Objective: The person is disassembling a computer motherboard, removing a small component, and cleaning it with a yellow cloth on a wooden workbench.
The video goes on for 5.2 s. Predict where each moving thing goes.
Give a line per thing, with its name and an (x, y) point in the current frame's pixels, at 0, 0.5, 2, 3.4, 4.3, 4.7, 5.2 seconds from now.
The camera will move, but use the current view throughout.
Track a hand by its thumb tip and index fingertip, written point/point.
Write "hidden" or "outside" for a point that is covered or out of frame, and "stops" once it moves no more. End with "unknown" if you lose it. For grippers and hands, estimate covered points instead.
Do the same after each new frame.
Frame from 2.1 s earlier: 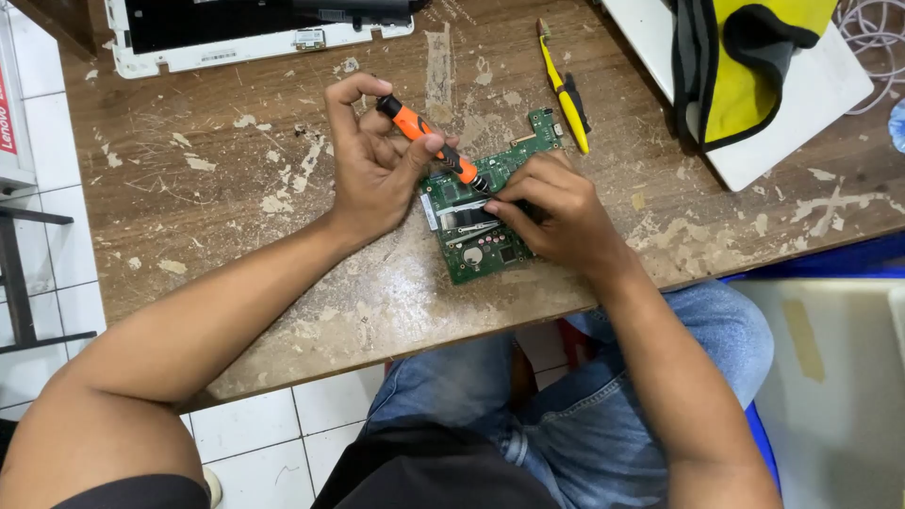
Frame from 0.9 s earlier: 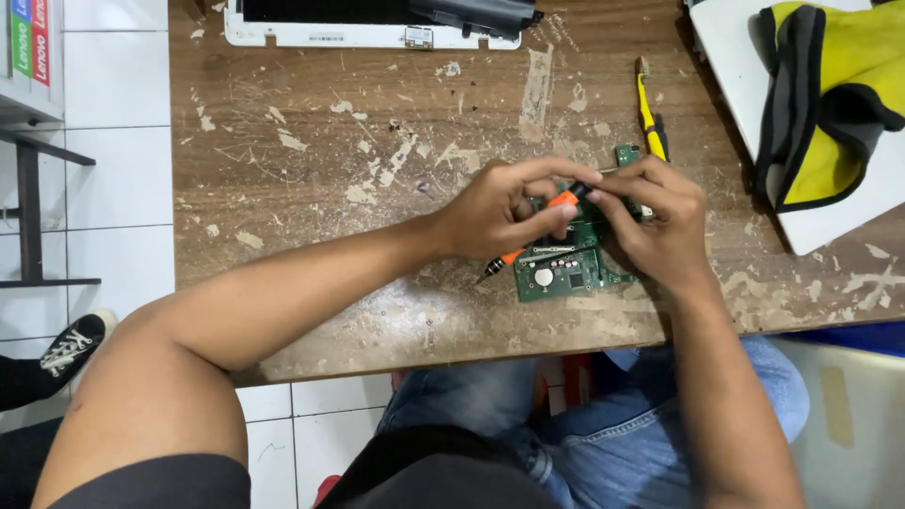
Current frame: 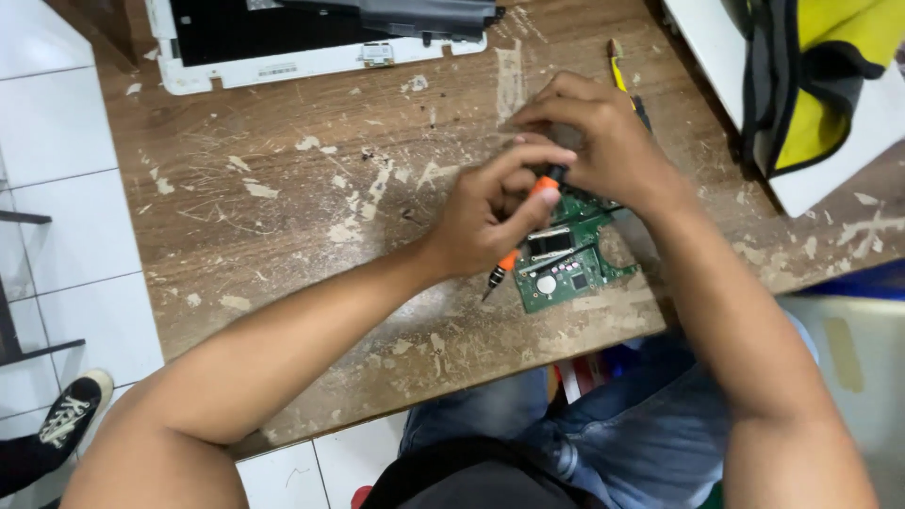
orange and black screwdriver: (526, 226) (527, 206) (530, 221) (536, 222) (550, 231) (566, 266) (683, 175)
small metal heatsink plate: (550, 242) (541, 248) (582, 215) (587, 226) (588, 229) (595, 271) (553, 172)
left hand: (554, 194)/(569, 163) (532, 161)/(540, 132) (545, 208)/(557, 195) (555, 218)/(556, 224) (572, 238)/(558, 248) (579, 280)/(566, 280) (538, 201)/(537, 212)
right hand: (516, 157)/(511, 127) (557, 257)/(556, 238) (598, 225)/(603, 200) (598, 236)/(622, 218) (582, 239)/(626, 170) (579, 252)/(572, 233) (706, 176)/(717, 162)

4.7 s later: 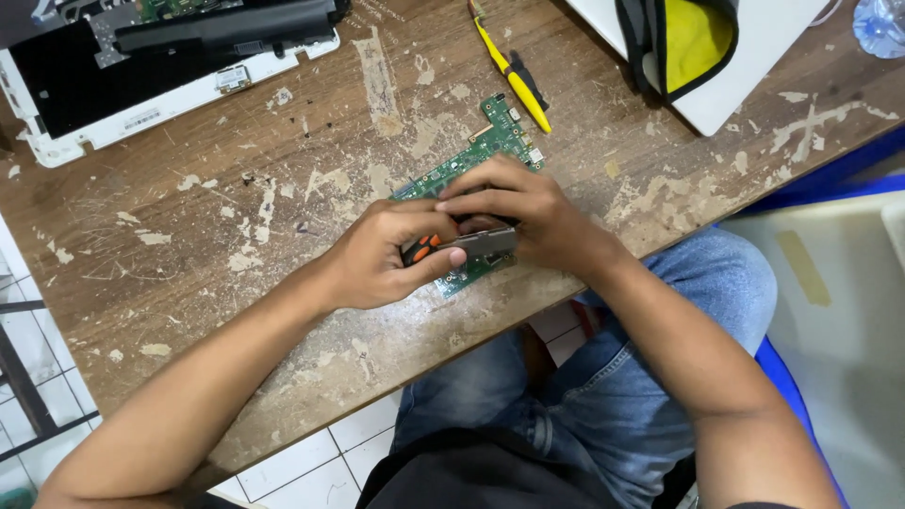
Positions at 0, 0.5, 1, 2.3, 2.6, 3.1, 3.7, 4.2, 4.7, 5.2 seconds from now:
orange and black screwdriver: (427, 246) (512, 130) (444, 131) (341, 56) stops
green motherboard: (472, 163) (472, 163) (472, 163) (472, 163) (472, 163) (472, 163) (422, 112) stops
small metal heatsink plate: (481, 243) (414, 153) (411, 182) (423, 196) (440, 201) (495, 250) (460, 171) (471, 190) stops
yellow and grey cloth: (680, 45) (680, 45) (680, 45) (640, 119) (669, 105) (670, 151) (647, 184) (604, 195) (594, 199) (601, 204)
left hand: (463, 256)/(455, 259) (401, 186)/(410, 196) (407, 190)/(389, 214) (421, 205)/(415, 178) (440, 209)/(420, 206) (498, 252)/(495, 260) (470, 180)/(465, 131) (473, 198)/(458, 162) (475, 205)/(476, 158) (470, 209)/(471, 173)
right hand: (453, 228)/(436, 211) (568, 119)/(574, 102) (494, 114)/(493, 89) (646, 36)/(705, 30) (749, 41)/(772, 57) (694, 123)/(709, 141) (571, 182)/(546, 170) (521, 198)/(513, 191) (502, 200)/(485, 187) (497, 214)/(496, 203)

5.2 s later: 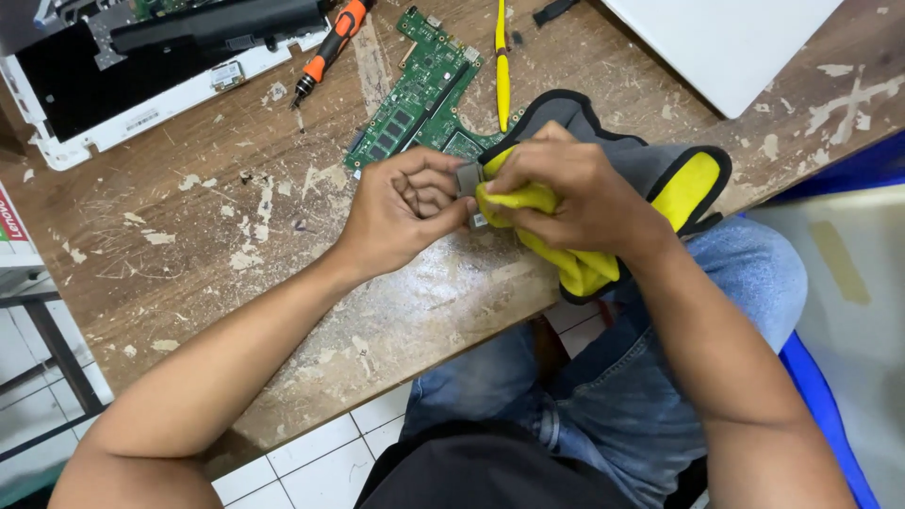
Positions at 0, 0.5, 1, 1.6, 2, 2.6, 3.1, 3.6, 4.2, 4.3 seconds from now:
small metal heatsink plate: (471, 189) (466, 199) (467, 196) (467, 196) (469, 202) (467, 207) (466, 193) (470, 208) stops
left hand: (466, 203)/(466, 166) (464, 209)/(468, 182) (463, 210)/(471, 175) (464, 222)/(471, 165) (477, 249)/(485, 161) (475, 260)/(472, 168) (478, 251)/(469, 158) (483, 264)/(474, 174) stops
right hand: (492, 209)/(489, 198) (488, 198)/(476, 182) (490, 186)/(479, 172) (490, 179)/(477, 163) (491, 174)/(481, 160) (484, 191)/(489, 178) (492, 185)/(484, 179) (484, 202)/(478, 197) (485, 190)/(482, 190) (479, 209)/(474, 208)

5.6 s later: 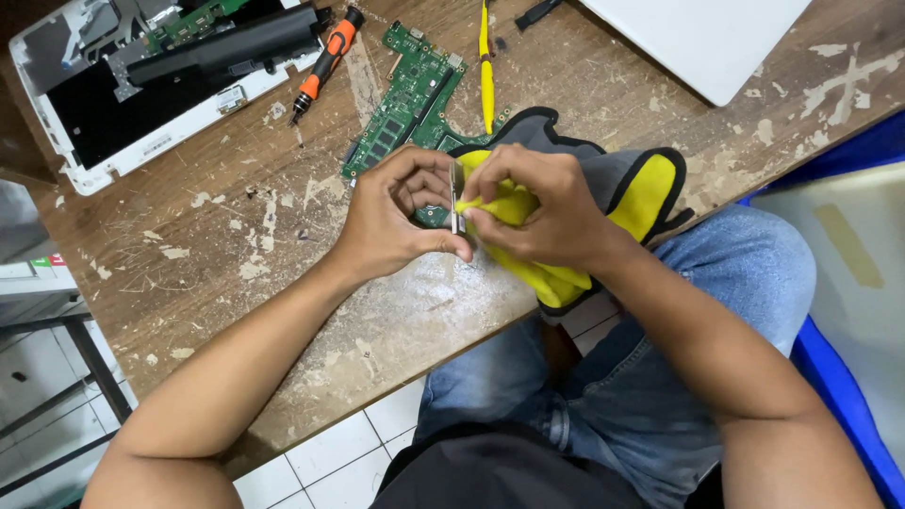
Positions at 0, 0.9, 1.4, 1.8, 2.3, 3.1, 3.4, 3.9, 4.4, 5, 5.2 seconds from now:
right hand: (463, 210)/(488, 209) (464, 218)/(496, 220) (460, 225)/(500, 232) (462, 230)/(502, 240) (461, 225)/(504, 230) (458, 229)/(506, 236) (471, 183)/(514, 200) (472, 181)/(517, 200) (472, 178)/(518, 200) (471, 182)/(516, 204) (467, 198)/(515, 215)

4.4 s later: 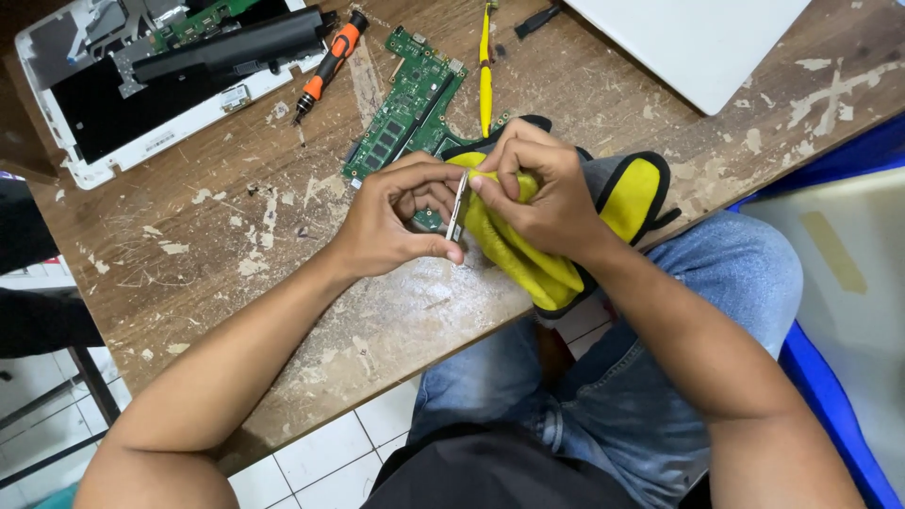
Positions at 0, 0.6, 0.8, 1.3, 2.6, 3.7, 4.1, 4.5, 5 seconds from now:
small metal heatsink plate: (457, 205) (455, 204) (457, 204) (456, 205) (438, 186) (431, 194) (440, 201) (452, 206) (457, 211)
left hand: (463, 259)/(465, 171) (458, 259)/(462, 169) (461, 259)/(463, 170) (461, 257)/(463, 175) (426, 234)/(453, 156) (406, 240)/(446, 170) (430, 253)/(453, 176) (457, 262)/(458, 172) (463, 268)/(458, 182)
right hand: (472, 178)/(516, 200) (470, 182)/(514, 204) (466, 197)/(513, 215) (465, 197)/(511, 220) (475, 187)/(511, 194) (466, 189)/(467, 183) stops

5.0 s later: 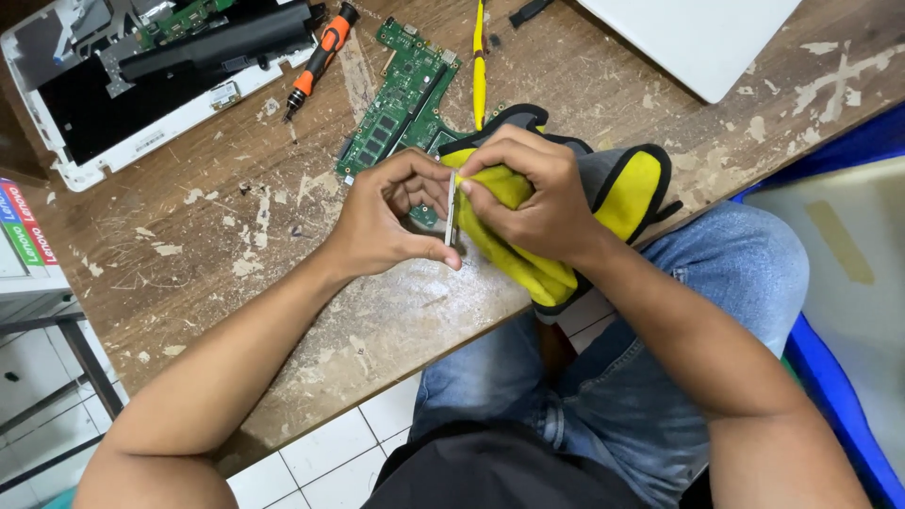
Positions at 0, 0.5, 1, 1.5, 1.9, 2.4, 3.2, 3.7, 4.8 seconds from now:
small metal heatsink plate: (451, 208) (452, 206) (451, 202) (451, 200) (445, 193) (440, 189) (446, 192) (450, 202) (449, 208)
left hand: (458, 266)/(452, 178) (458, 264)/(453, 177) (458, 263)/(452, 173) (460, 255)/(456, 171) (449, 242)/(446, 165) (448, 237)/(448, 158) (451, 242)/(449, 162) (452, 254)/(457, 172) (451, 260)/(457, 176)
right hand: (461, 180)/(458, 174) (460, 183)/(457, 178) (458, 183)/(456, 181) (457, 191)/(455, 187) (455, 194)/(451, 192) (454, 197)/(450, 195) (450, 205)/(449, 204) (453, 204)/(450, 201) (466, 172)/(466, 169)

